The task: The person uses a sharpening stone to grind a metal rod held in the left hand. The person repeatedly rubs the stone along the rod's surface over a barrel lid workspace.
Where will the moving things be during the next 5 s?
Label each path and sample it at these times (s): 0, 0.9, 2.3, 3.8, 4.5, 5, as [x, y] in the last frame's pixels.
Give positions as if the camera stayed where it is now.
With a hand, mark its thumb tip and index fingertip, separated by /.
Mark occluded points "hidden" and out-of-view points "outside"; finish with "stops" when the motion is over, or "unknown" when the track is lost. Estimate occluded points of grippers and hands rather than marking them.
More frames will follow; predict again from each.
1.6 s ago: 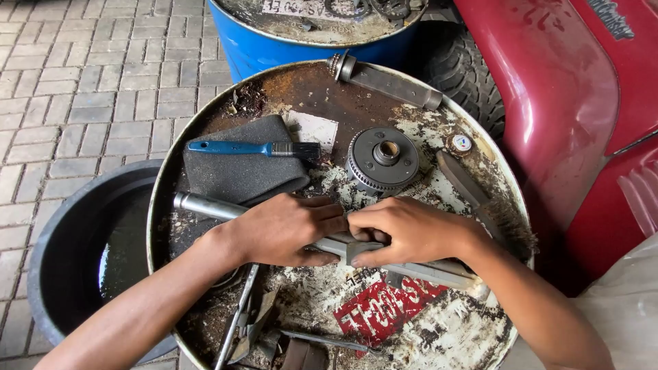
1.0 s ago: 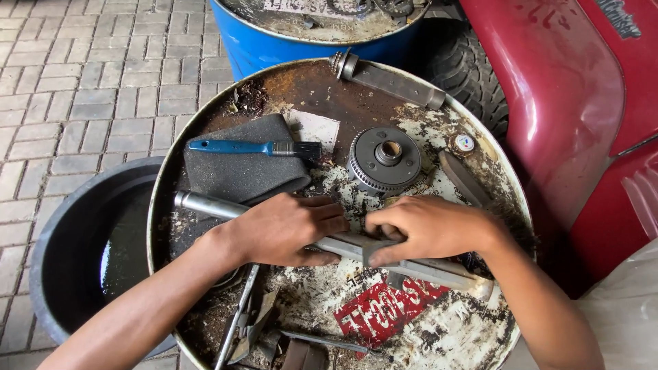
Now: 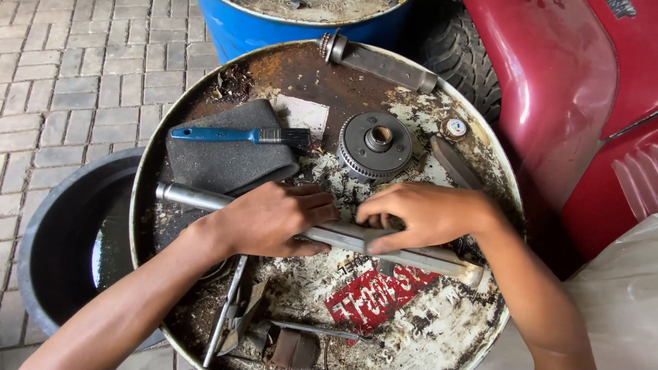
small gray abrasive piece (sharpening stone): [379, 238] [364, 237] [352, 234] [362, 233] [357, 234] [368, 229]
right hand: [365, 254]/[355, 230] [353, 255]/[354, 230] [344, 249]/[347, 234] [349, 237]/[361, 241] [343, 239]/[353, 241] [353, 239]/[362, 236]

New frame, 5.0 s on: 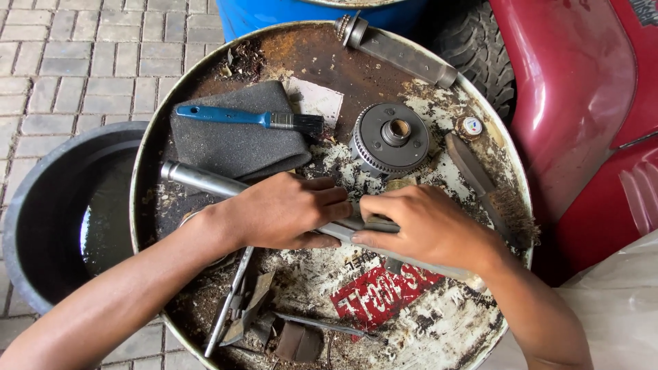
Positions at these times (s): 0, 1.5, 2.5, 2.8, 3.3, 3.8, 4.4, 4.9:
small gray abrasive piece (sharpening stone): [379, 226] [378, 229] [371, 237] [369, 234] [362, 244] [363, 233] [365, 231] [359, 249]
right hand: [364, 236]/[373, 233] [378, 253]/[373, 231] [381, 252]/[369, 252] [377, 249]/[368, 249] [367, 267]/[359, 266] [372, 257]/[365, 254] [375, 252]/[367, 250] [368, 267]/[358, 268]

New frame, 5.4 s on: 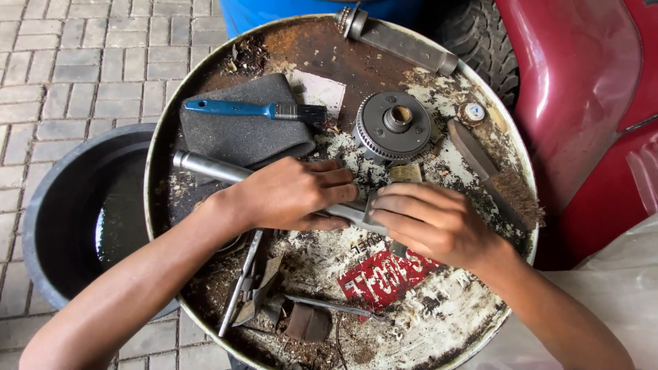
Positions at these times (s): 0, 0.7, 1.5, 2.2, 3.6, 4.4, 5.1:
small gray abrasive piece (sharpening stone): [373, 209] [372, 209] [363, 225] [363, 222] [363, 225] [370, 216] [382, 200]
right hand: [384, 226]/[375, 220] [383, 227]/[375, 225] [376, 243]/[367, 244] [378, 236]/[369, 234] [376, 237]/[367, 237] [379, 223]/[372, 222] [389, 206]/[381, 205]

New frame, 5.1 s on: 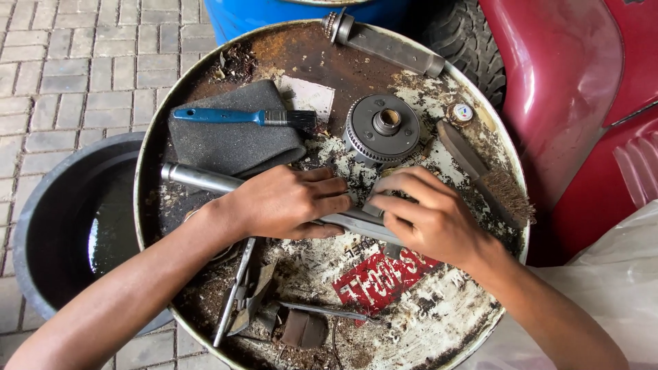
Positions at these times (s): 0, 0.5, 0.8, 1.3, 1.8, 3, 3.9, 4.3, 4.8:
small gray abrasive piece (sharpening stone): [374, 205] [379, 209] [380, 208] [383, 202] [381, 193] [358, 212] [378, 204] [363, 211] [360, 213]
left hand: [341, 233]/[351, 206] [340, 234]/[346, 204] [343, 230]/[348, 203] [341, 232]/[350, 202] [345, 236]/[345, 201] [342, 235]/[326, 199] [341, 235]/[329, 197] [342, 234]/[323, 201] [341, 235]/[312, 206]
right hand: [382, 211]/[374, 210] [382, 225]/[371, 219] [385, 223]/[374, 218] [390, 218]/[377, 217] [387, 218]/[375, 205] [358, 223]/[378, 223] [376, 215]/[371, 219] [358, 217]/[337, 221] [352, 222]/[339, 219]

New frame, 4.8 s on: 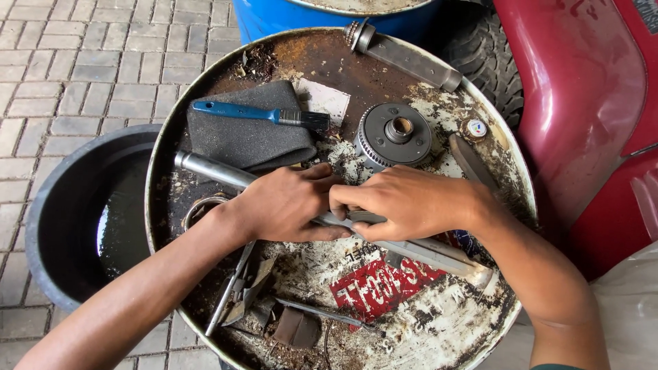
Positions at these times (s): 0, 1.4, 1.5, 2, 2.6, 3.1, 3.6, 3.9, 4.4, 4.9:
small gray abrasive piece (sharpening stone): [366, 217] [371, 196] [393, 191] [371, 214] [368, 215] [369, 211] [359, 214] [358, 213] [366, 210] [368, 208]
left hand: [345, 237]/[319, 206] [353, 238]/[332, 205] [352, 241]/[335, 205] [347, 237]/[335, 200] [347, 235]/[332, 200] [349, 236]/[335, 200] [339, 235]/[327, 201] [338, 235]/[328, 202] [337, 230]/[335, 201] [337, 230]/[335, 201]
right hand: [358, 224]/[345, 221] [366, 214]/[349, 200] [379, 202]/[355, 183] [364, 229]/[352, 216] [360, 229]/[363, 215] [362, 232]/[372, 221] [346, 234]/[340, 220] [349, 227]/[349, 220] [362, 219]/[362, 216] [363, 219]/[361, 218]

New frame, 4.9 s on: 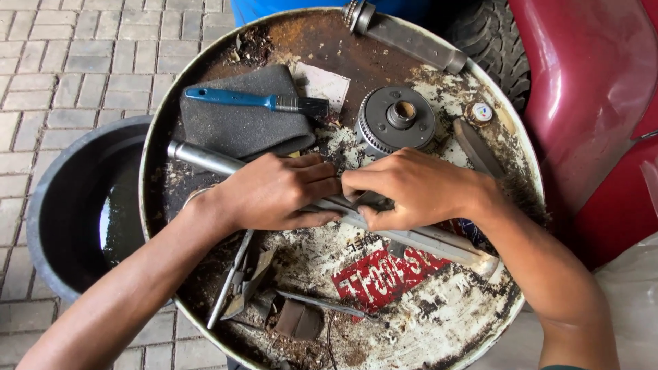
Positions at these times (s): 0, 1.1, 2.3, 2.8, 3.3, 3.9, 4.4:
small gray abrasive piece (sharpening stone): [370, 198] [356, 213] [367, 209] [367, 205] [359, 207] [366, 204] [368, 204]
right hand: [365, 211]/[363, 210] [357, 212]/[357, 213] [365, 219]/[366, 216] [361, 219]/[359, 208] [349, 221]/[351, 208] stops

